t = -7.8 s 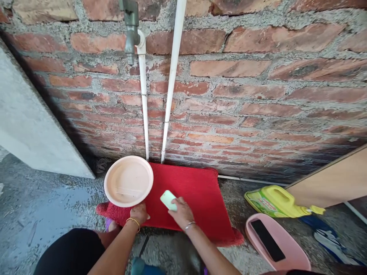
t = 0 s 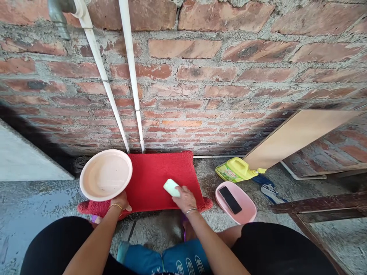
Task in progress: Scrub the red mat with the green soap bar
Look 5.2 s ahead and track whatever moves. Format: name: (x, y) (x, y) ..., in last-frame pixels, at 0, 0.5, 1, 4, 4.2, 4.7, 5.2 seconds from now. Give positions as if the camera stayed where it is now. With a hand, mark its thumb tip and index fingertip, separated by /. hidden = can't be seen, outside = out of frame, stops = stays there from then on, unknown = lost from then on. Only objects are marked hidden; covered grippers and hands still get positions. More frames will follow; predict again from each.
green soap bar: (172, 188) (164, 192) (180, 189) (173, 181) (195, 182) (153, 184) (187, 179)
right hand: (175, 198)/(175, 189) (168, 201)/(169, 192) (180, 196)/(184, 191) (171, 186)/(173, 181) (188, 183)/(193, 182) (154, 190)/(154, 184) (180, 181)/(185, 180)

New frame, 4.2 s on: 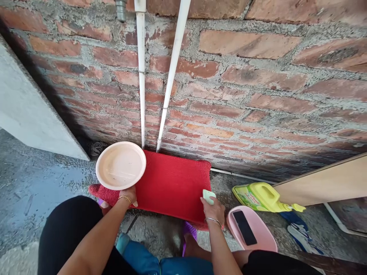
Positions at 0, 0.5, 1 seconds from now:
green soap bar: (209, 197) (163, 187) (200, 191)
right hand: (201, 196)/(207, 196) (163, 193)/(164, 186) (192, 191)/(198, 192)

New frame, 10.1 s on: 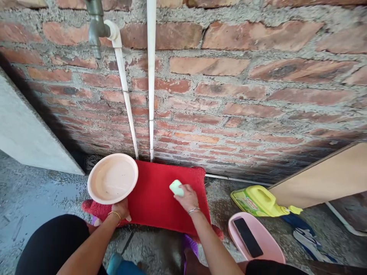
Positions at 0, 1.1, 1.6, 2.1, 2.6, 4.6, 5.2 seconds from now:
green soap bar: (177, 188) (162, 188) (189, 188) (177, 183) (153, 185) (177, 177) (195, 191)
right hand: (177, 196)/(178, 188) (174, 209)/(171, 208) unknown

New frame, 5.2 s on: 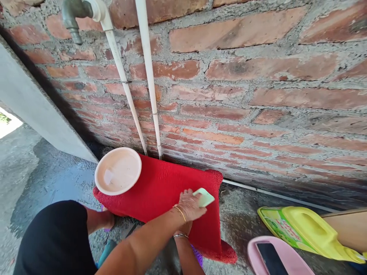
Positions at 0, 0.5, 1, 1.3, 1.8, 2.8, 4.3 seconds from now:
green soap bar: (203, 198) (150, 172) (200, 195) (148, 177) (188, 187) (192, 186) (183, 219)
left hand: (204, 208)/(199, 194) (155, 176)/(148, 170) (201, 206)/(196, 194) (153, 181)/(146, 175) (187, 195)/(183, 185) (194, 196)/(190, 187) (181, 232)/(178, 212)
right hand: (176, 208)/(174, 206) (175, 209)/(174, 211) (174, 208)/(172, 207) (175, 210)/(174, 211) (175, 209)/(173, 209) (175, 210)/(173, 210) (205, 211)/(218, 215)

